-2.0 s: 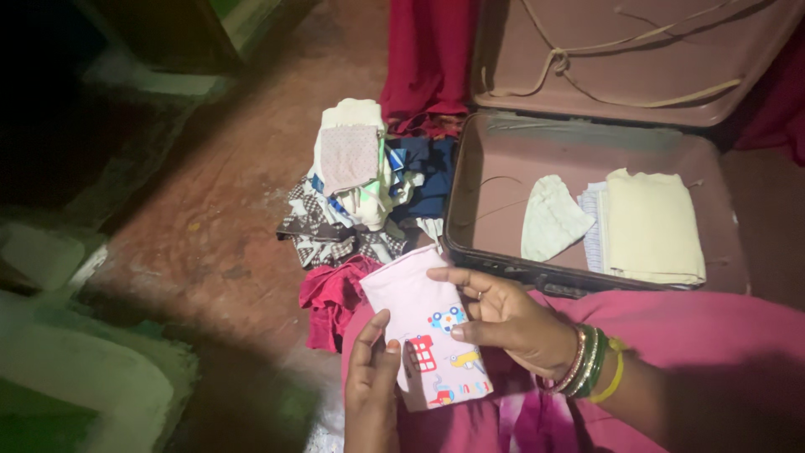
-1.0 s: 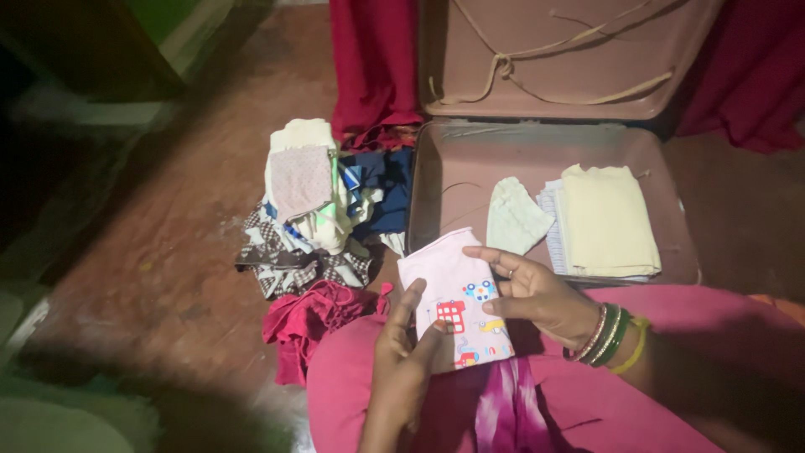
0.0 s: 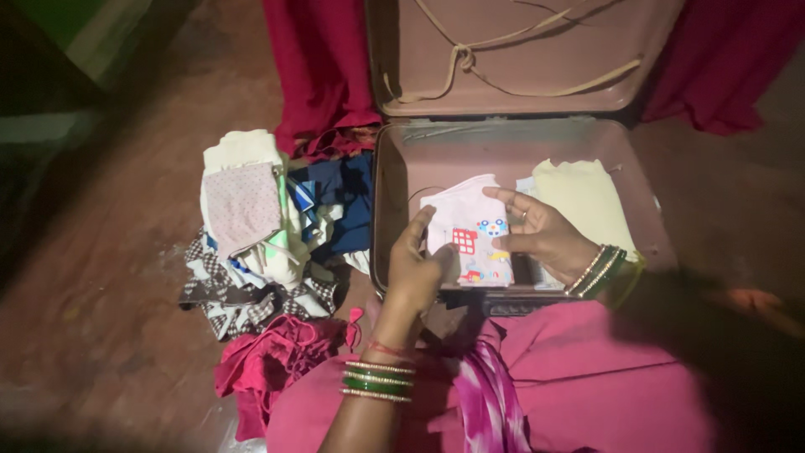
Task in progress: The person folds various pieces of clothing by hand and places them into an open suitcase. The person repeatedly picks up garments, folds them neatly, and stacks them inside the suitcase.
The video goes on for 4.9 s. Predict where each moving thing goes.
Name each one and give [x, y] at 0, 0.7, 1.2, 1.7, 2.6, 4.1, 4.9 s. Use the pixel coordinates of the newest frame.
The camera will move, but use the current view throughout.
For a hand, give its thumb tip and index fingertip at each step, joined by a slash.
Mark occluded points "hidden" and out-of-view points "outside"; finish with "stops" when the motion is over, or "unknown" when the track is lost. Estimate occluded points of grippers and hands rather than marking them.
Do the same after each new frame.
pink garment with vehicle print: [470, 233] [484, 208] [491, 225] [495, 245] [490, 244] [483, 239] [479, 240]
left hand: [451, 251]/[434, 212] [478, 225]/[453, 183] [495, 242]/[462, 201] [496, 258]/[469, 230] [485, 264]/[464, 237] [508, 257]/[495, 263] [509, 259]/[493, 264]
right hand: [496, 243]/[484, 195] [504, 212]/[496, 178] [510, 235]/[499, 200] [512, 250]/[497, 219] [514, 240]/[511, 215] [501, 250]/[484, 222] [497, 248]/[483, 221]

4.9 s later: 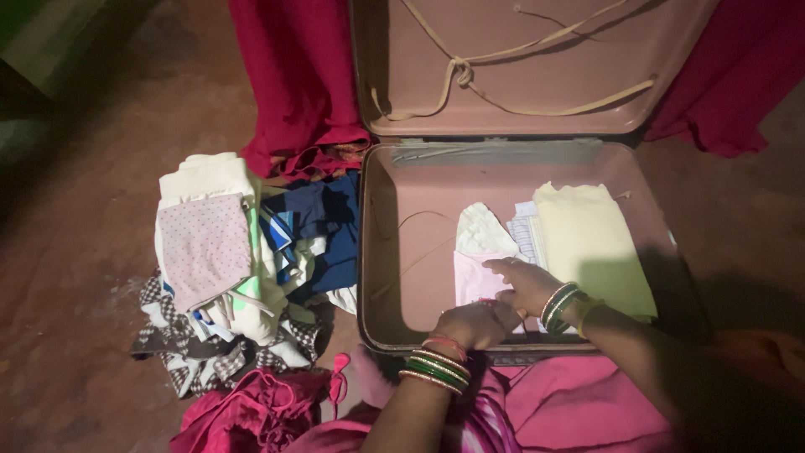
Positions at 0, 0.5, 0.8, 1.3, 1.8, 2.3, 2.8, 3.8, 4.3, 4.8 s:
pale pink dotted garment: [205, 249] [205, 249] [205, 249] [205, 249] [205, 249] [205, 249] [205, 249] [176, 258] [181, 354] [237, 413]
left hand: [519, 315]/[498, 314] [485, 300]/[448, 261] [462, 300]/[421, 247] [411, 317]/[360, 259] [280, 327]/[198, 291] [239, 322]/[167, 304] [242, 320]/[163, 304] [210, 346]/[135, 333] [152, 438]/[65, 423] outside
right hand: [501, 295]/[484, 262] [491, 283]/[475, 249] [479, 295]/[463, 247] [421, 314]/[398, 256] [307, 335]/[267, 280] [265, 330]/[220, 301] [253, 315]/[218, 290] [199, 358]/[158, 321] [143, 443]/[122, 421] outside

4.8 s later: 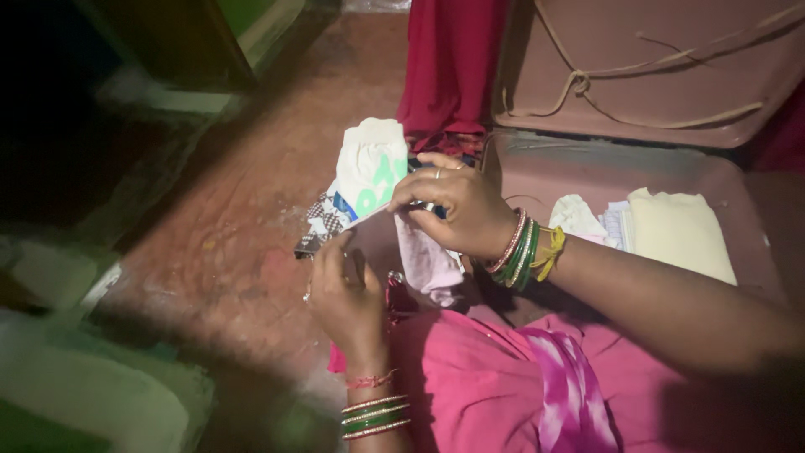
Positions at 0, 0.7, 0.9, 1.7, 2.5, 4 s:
pale pink dotted garment: [409, 249] [396, 263] [399, 278] [446, 415] [423, 328] [455, 313]
left hand: [359, 255]/[350, 235] [338, 285]/[334, 279] [327, 304]/[320, 297] outside [329, 376]/[318, 363] [443, 319]/[460, 303]
right hand: [410, 215]/[396, 209] [450, 215]/[433, 207] [477, 219]/[463, 211] [571, 435]/[555, 441] [509, 286]/[496, 282] [483, 290]/[453, 249]

